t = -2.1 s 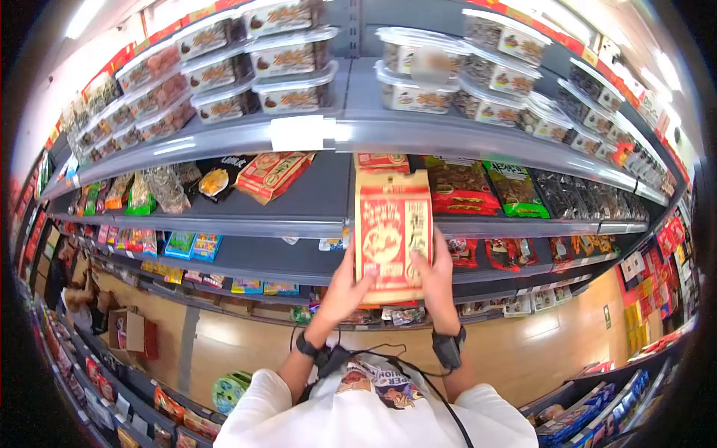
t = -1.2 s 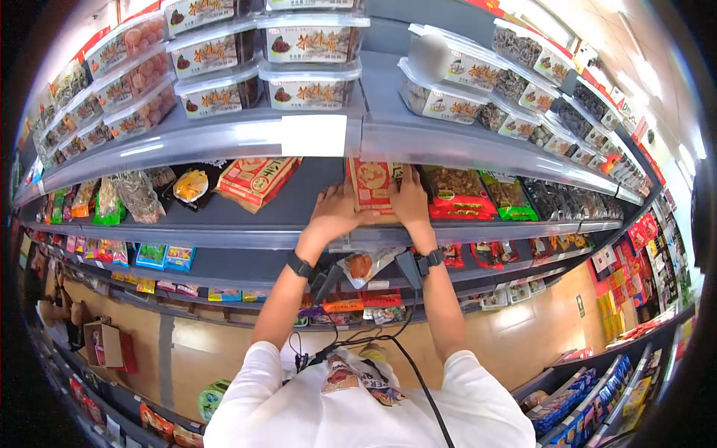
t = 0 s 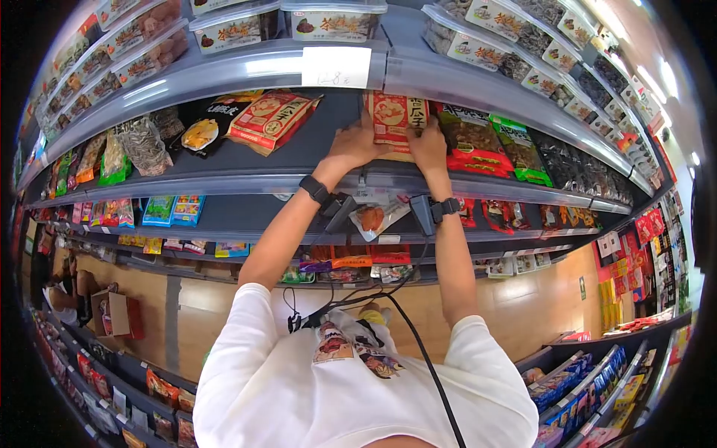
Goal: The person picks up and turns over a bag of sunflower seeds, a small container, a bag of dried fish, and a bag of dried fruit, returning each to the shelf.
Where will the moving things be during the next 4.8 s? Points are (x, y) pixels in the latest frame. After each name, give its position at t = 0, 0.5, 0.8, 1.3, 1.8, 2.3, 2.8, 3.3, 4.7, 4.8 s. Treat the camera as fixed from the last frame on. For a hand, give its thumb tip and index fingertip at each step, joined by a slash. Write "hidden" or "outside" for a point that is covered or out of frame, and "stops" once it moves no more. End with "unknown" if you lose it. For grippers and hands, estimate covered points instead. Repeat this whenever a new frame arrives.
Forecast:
red and tan sunflower seed bag: (272, 118) (272, 118) (272, 118) (272, 118) (272, 118) (276, 114) (286, 117) (269, 152) (453, 272) (459, 274)
left hand: (390, 148)/(364, 113) (393, 142)/(365, 101) (392, 144)/(362, 103) (388, 143)/(365, 106) (385, 144)/(362, 111) (282, 136)/(265, 108) (264, 128)/(260, 125) (224, 191)/(230, 194) (403, 295)/(396, 286) (409, 297)/(402, 292)
right hand: (408, 126)/(429, 122) (406, 129)/(432, 111) (408, 130)/(431, 112) (409, 128)/(433, 113) (411, 126)/(429, 111) (413, 126)/(429, 108) (414, 129)/(429, 113) (416, 131)/(426, 118) (464, 293)/(464, 281) (468, 296)/(470, 283)

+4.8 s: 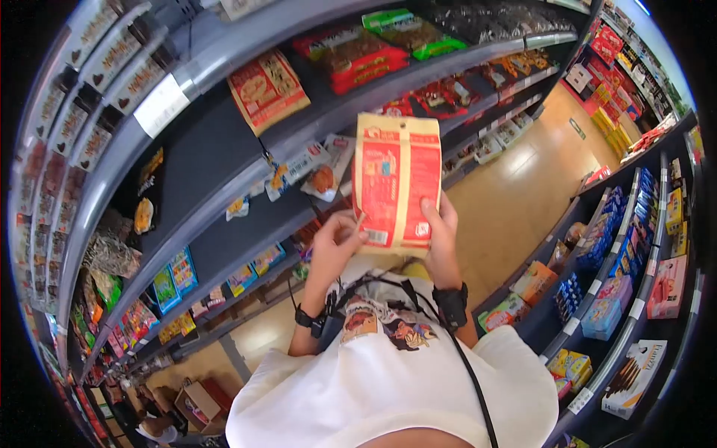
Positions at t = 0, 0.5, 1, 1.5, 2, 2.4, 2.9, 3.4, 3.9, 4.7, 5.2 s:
red and tan sunflower seed bag: (398, 184) (393, 183) (394, 162) (427, 149) (400, 161) (374, 178) (389, 168) (386, 155) (355, 140) (274, 98) (269, 101)
left hand: (365, 233)/(356, 232) (361, 221)/(354, 230) (374, 210)/(355, 192) (405, 164)/(404, 151) (393, 178)/(380, 158) (326, 203)/(345, 180) (362, 177)/(350, 168) (388, 192)/(350, 170) (355, 182)/(310, 158) (263, 109)/(244, 110) (272, 111)/(246, 107)
right hand: (422, 198)/(420, 185) (423, 194)/(414, 187) (424, 171)/(417, 159) (443, 181)/(434, 156) (403, 187)/(403, 147) (409, 181)/(401, 149) (417, 168)/(408, 147) (419, 162)/(414, 133) (388, 148)/(382, 116) (285, 94)/(290, 63) (284, 94)/(297, 67)

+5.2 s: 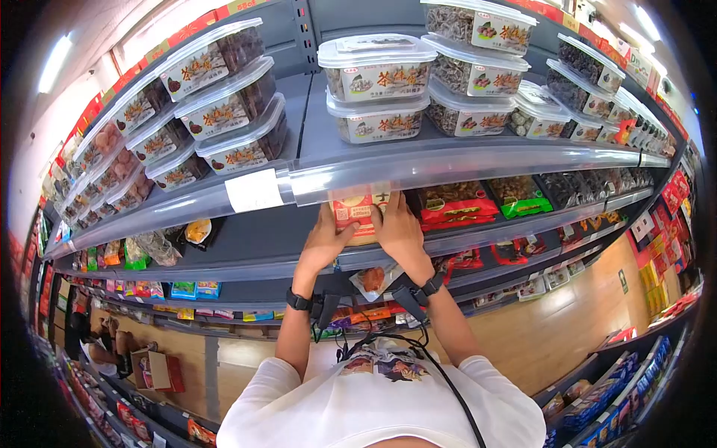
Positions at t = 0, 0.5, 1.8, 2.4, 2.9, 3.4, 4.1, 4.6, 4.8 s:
left hand: (357, 222)/(335, 201) (356, 228)/(333, 201) (356, 224)/(333, 201) (357, 233)/(328, 195) (355, 240)/(331, 197) (352, 237)/(334, 195) (357, 233)/(340, 193) (357, 230)/(336, 193) (348, 234)/(332, 204)
right hand: (374, 210)/(396, 186) (367, 212)/(388, 189) (367, 208)/(383, 198) (366, 203)/(388, 181) stops

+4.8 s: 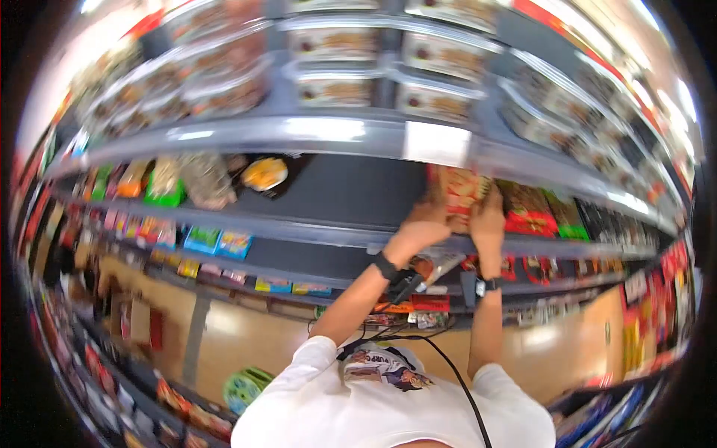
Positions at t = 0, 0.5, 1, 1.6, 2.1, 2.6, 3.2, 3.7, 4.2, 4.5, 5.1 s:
black bag of dried tangerine peel: (267, 172) (267, 172) (267, 172) (267, 172) (263, 176) (310, 188) (376, 190) (394, 195) (391, 196) (388, 196) (384, 194)
left hand: (451, 217)/(438, 185) (448, 209)/(431, 178) (314, 308)/(319, 303) (319, 323)/(323, 314) (290, 196)/(275, 176) (321, 216)/(322, 196) (379, 222)/(384, 204) (402, 226)/(400, 208) (399, 227)/(397, 207) (395, 226)/(396, 206) (388, 224)/(391, 207)
right hand: (478, 201)/(494, 182) (478, 201)/(492, 181) (436, 324)/(434, 315) (397, 369)/(395, 359) (351, 289)/(352, 277) (298, 264)/(294, 256) (386, 221)/(390, 205) (400, 231)/(411, 209) (401, 230)/(408, 208) (400, 226)/(404, 204) (392, 225)/(399, 208)

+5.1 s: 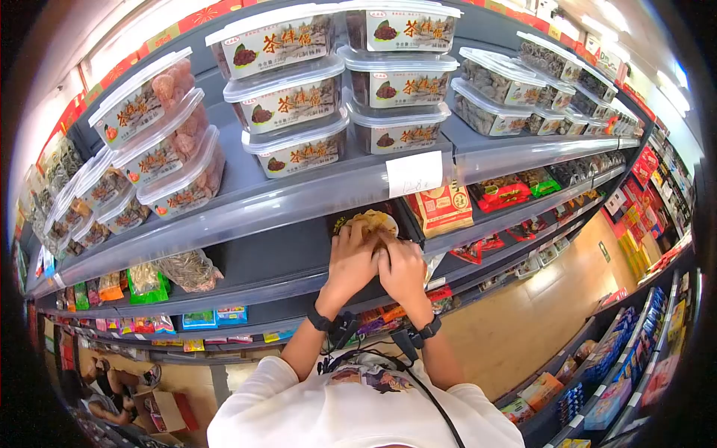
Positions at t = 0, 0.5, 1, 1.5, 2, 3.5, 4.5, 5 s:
black bag of dried tangerine peel: (367, 225) (364, 227) (360, 227) (359, 235) (361, 237) (350, 223) (355, 225) (362, 222)
clear bag of sunflower seeds: (188, 270) (188, 270) (188, 270) (188, 270) (188, 273) (228, 249) stops
left hand: (380, 250)/(377, 233) (374, 253)/(372, 235) (368, 256)/(367, 238) (305, 285)/(308, 269) (190, 289)/(160, 277) (218, 272)/(201, 259) (215, 275)/(199, 264) (216, 276)/(200, 265)
right hand: (385, 251)/(386, 233) (379, 251)/(377, 235) (375, 250)/(372, 234) (374, 252)/(367, 245) (373, 249)/(367, 243) (344, 251)/(343, 240) (297, 260)/(308, 250) (309, 257)/(316, 246)

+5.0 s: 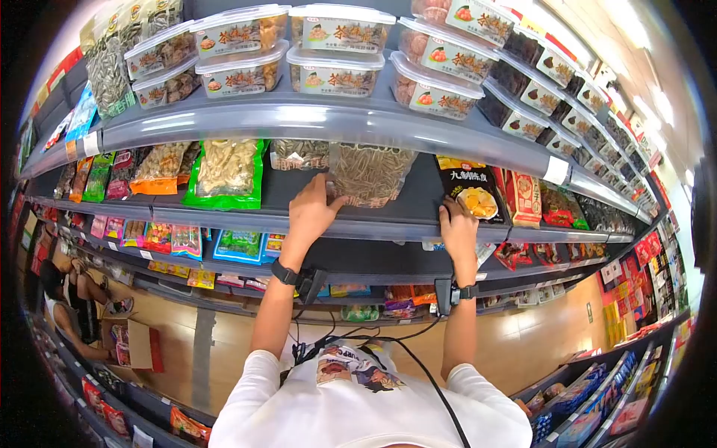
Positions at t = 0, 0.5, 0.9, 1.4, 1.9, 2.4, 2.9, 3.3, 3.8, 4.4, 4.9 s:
clear bag of sunflower seeds: (369, 174) (369, 172) (369, 175) (368, 172) (376, 173) (403, 174) (414, 171) (414, 172) stops
clear bag of sunflower seeds: (300, 155) (308, 154) (307, 156) (311, 159) (319, 156) (326, 160) (325, 163) stops
left hand: (345, 198)/(328, 181) (310, 150)/(276, 136) (309, 148)/(283, 126) (313, 142)/(301, 134) (328, 152)/(312, 129) (314, 159)/(299, 134) (304, 167)/(287, 145) (304, 178)/(289, 150) (314, 181)/(304, 150) (314, 184)/(310, 160) (317, 184)/(311, 163)
right hand: (443, 208)/(447, 201) (403, 193)/(426, 173) (390, 186)/(408, 169) (406, 183)/(412, 182) (414, 175)/(414, 176) (441, 173)/(437, 174) (450, 174)/(445, 174) stops

